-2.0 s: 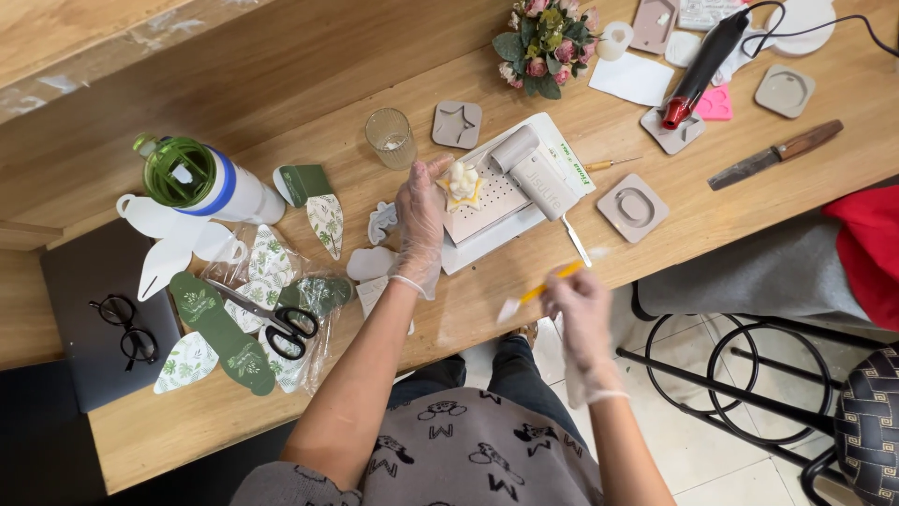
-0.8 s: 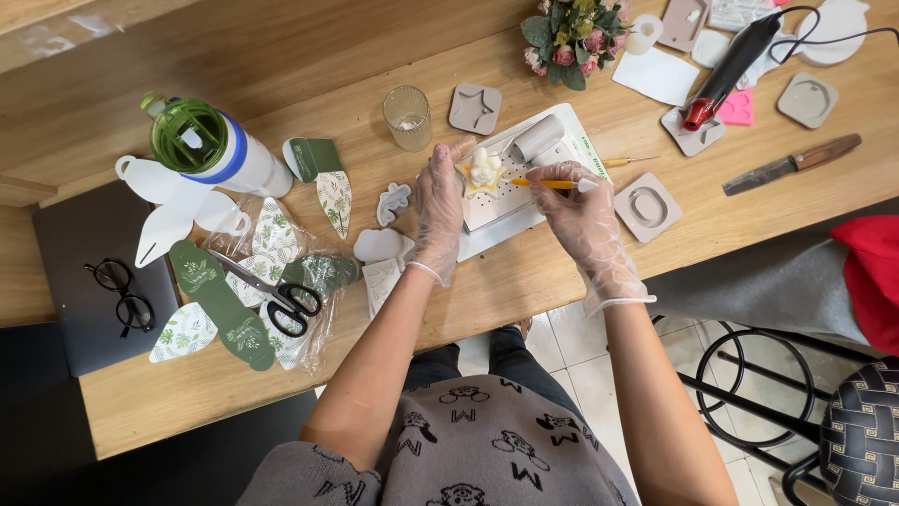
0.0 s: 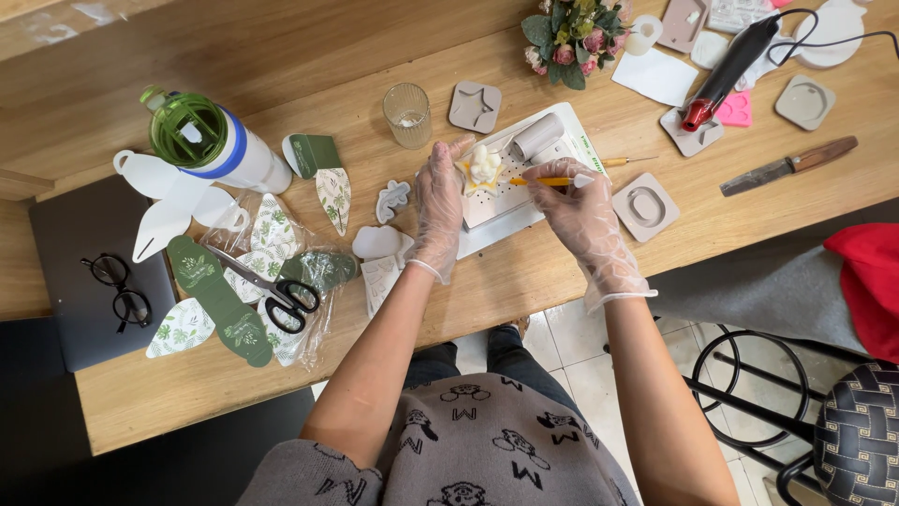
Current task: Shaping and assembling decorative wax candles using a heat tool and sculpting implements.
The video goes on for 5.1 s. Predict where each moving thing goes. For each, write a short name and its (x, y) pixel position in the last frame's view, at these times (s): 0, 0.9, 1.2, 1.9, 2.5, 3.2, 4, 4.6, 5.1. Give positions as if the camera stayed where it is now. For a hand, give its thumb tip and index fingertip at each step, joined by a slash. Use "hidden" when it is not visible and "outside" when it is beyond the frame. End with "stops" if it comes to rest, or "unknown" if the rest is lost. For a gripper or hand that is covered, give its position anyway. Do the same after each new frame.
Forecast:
yellow sculpting tool with white tips: (545, 181) (560, 236) (524, 224) (508, 208) (503, 208) stops
right hand: (531, 188)/(524, 176) (544, 232)/(545, 218) (509, 217)/(512, 209) (500, 204)/(500, 203) (495, 207)/(493, 204) (494, 205)/(490, 202) (491, 207)/(490, 201) (493, 208)/(489, 202) (486, 209)/(482, 206)

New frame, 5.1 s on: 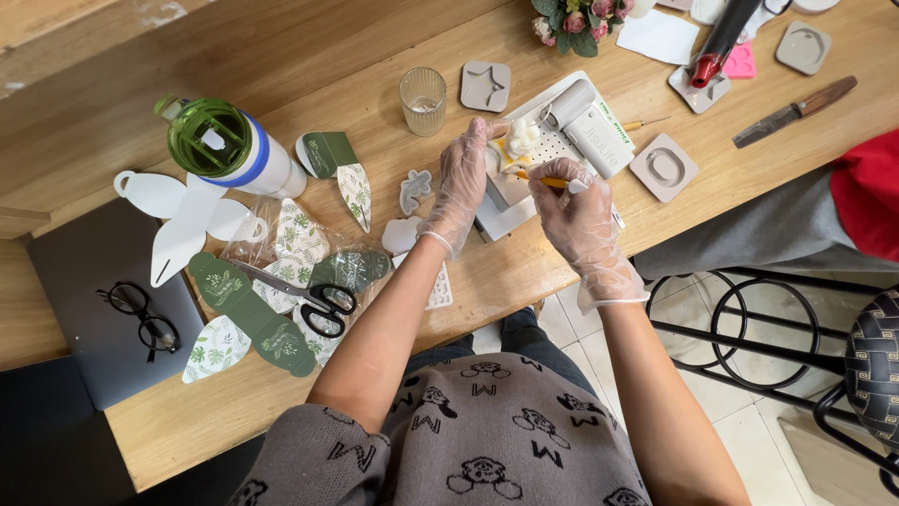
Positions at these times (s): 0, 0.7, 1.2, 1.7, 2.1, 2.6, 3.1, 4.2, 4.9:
yellow sculpting tool with white tips: (546, 180) (572, 176) (595, 198) (582, 201) (543, 172) (474, 165) (427, 159) (442, 182) (562, 212)
small ribbed clear glass: (423, 100) (423, 100) (423, 100) (423, 100) (423, 100) (421, 103) (413, 125) stops
left hand: (476, 122)/(511, 124) (473, 118)/(509, 121) (441, 126)/(472, 122) (439, 164)/(464, 164) (434, 143)/(401, 108) (430, 130)/(434, 81) (419, 153)/(428, 101) (418, 158)/(428, 104) (498, 198)/(486, 127)
right hand: (535, 181)/(532, 178) (555, 173)/(551, 168) (598, 194)/(601, 190) (594, 197)/(590, 193) (560, 172)/(548, 161) (468, 161)/(473, 157) (425, 156)/(424, 152) (442, 183)/(439, 178) (556, 208)/(560, 204)

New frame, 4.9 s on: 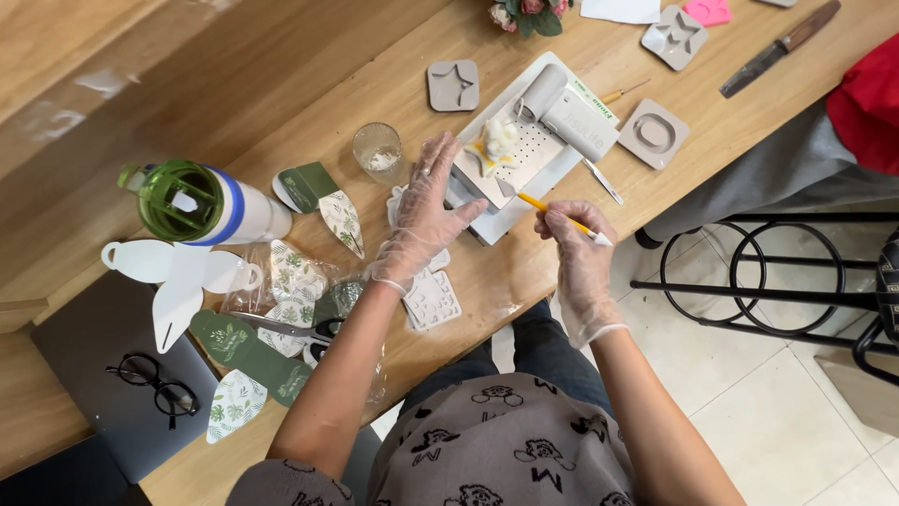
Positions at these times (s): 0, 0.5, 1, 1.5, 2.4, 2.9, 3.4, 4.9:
yellow sculpting tool with white tips: (553, 214) (561, 202) (565, 199) (561, 198) (473, 177) (413, 183) (519, 232) (559, 196)
left hand: (485, 208)/(460, 138) (502, 198)/(468, 131) (502, 197)/(468, 127) (504, 197)/(467, 126) (371, 189)/(367, 148) (359, 198)/(389, 157) (387, 166)/(385, 158) (502, 185)/(481, 119)
right hand: (546, 211)/(549, 206) (554, 201)/(558, 199) (559, 198)/(562, 197) (557, 196)/(560, 194) (462, 177)/(465, 175) (407, 179)/(404, 184) (501, 225)/(501, 220) (553, 192)/(550, 184)

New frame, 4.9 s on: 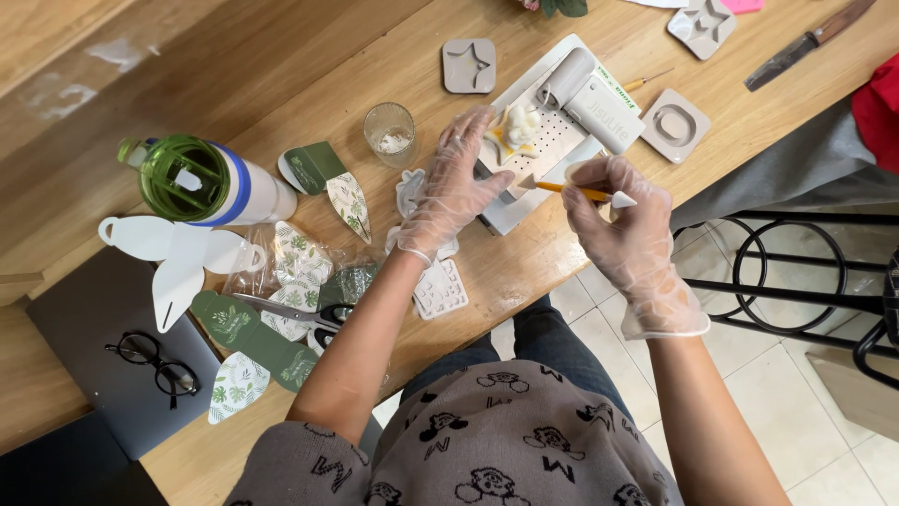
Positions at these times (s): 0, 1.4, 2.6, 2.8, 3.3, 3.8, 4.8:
yellow sculpting tool with white tips: (576, 191) (534, 176) (540, 185) (555, 176) (551, 185) (551, 173) (577, 242)
left hand: (513, 175)/(494, 103) (506, 166)/(494, 107) (508, 168)/(495, 109) (514, 168)/(495, 108) (511, 168)/(494, 106) (508, 167)/(493, 106) (477, 223)/(488, 209)
right hand: (569, 187)/(567, 178) (532, 182)/(529, 174) (538, 191)/(530, 183) (550, 185)/(545, 177) (546, 193)/(541, 187) (548, 181)/(543, 174) (585, 252)/(583, 231)

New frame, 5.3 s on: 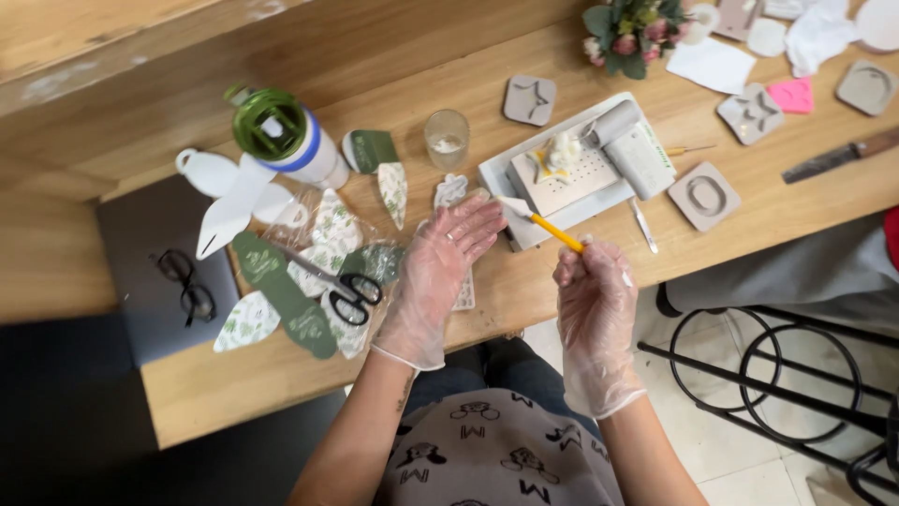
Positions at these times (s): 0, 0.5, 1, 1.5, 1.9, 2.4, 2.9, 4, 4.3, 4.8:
yellow sculpting tool with white tips: (562, 236) (503, 190) (474, 181) (475, 190) (485, 196) (524, 253) (601, 279) (582, 287) (642, 292) (598, 261)
white box stack with perforated metal top, star candle and fan: (573, 170) (573, 170) (573, 170) (573, 170) (573, 170) (573, 170) (572, 170) (604, 185) stops
left hand: (439, 204)/(479, 195) (439, 184)/(428, 136) (438, 189)/(453, 132) (453, 170)/(460, 138) (463, 155)/(471, 137) (473, 171)/(486, 134) (507, 183)/(527, 130) (517, 197)/(535, 160) (540, 208)/(559, 144) (575, 232)/(596, 147)
right hand: (594, 249)/(591, 245) (507, 198)/(513, 196) (481, 184)/(481, 192) (483, 187)/(484, 196) (492, 197)/(492, 203) (520, 253)/(531, 252) (601, 280)/(605, 272) (614, 263)/(606, 269) (662, 288)/(647, 287) (588, 257)/(599, 244)

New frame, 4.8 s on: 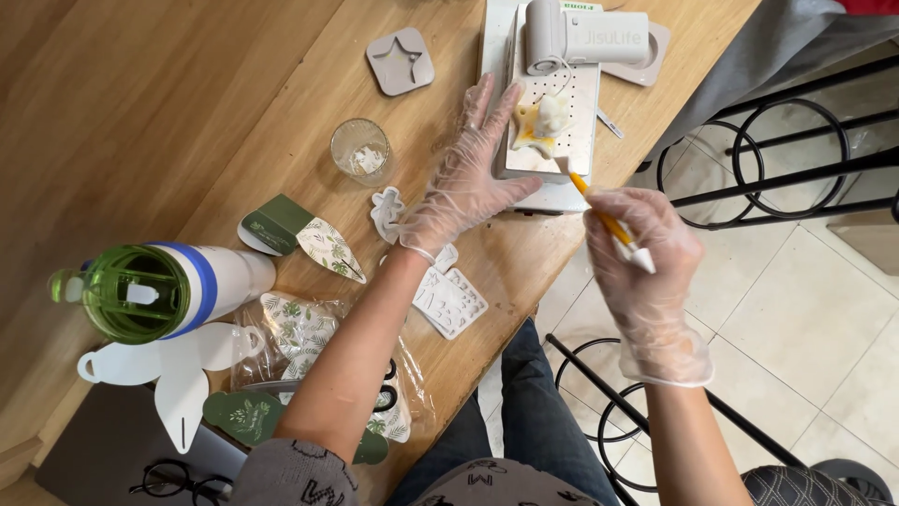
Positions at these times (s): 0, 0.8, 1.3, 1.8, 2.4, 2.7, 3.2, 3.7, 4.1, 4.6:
yellow sculpting tool with white tips: (604, 214) (585, 186) (584, 178) (589, 177) (585, 168) (575, 166) (567, 167) (520, 163) (420, 175) (435, 182)
left hand: (549, 184)/(518, 82) (551, 178)/(527, 86) (557, 181)/(526, 87) (557, 183)/(525, 86) (557, 184)/(523, 86) (557, 186)/(522, 85) (554, 185)/(519, 83) (370, 191)/(337, 142) (373, 175)/(359, 134) (381, 165)/(382, 143)
right hand: (589, 214)/(595, 195) (572, 198)/(570, 174) (570, 192)/(565, 167) (574, 192)/(564, 170) (576, 188)/(563, 162) (566, 182)/(546, 159) (557, 181)/(536, 160) (503, 159)/(510, 151) (425, 172)/(437, 183) (442, 174)/(452, 188)

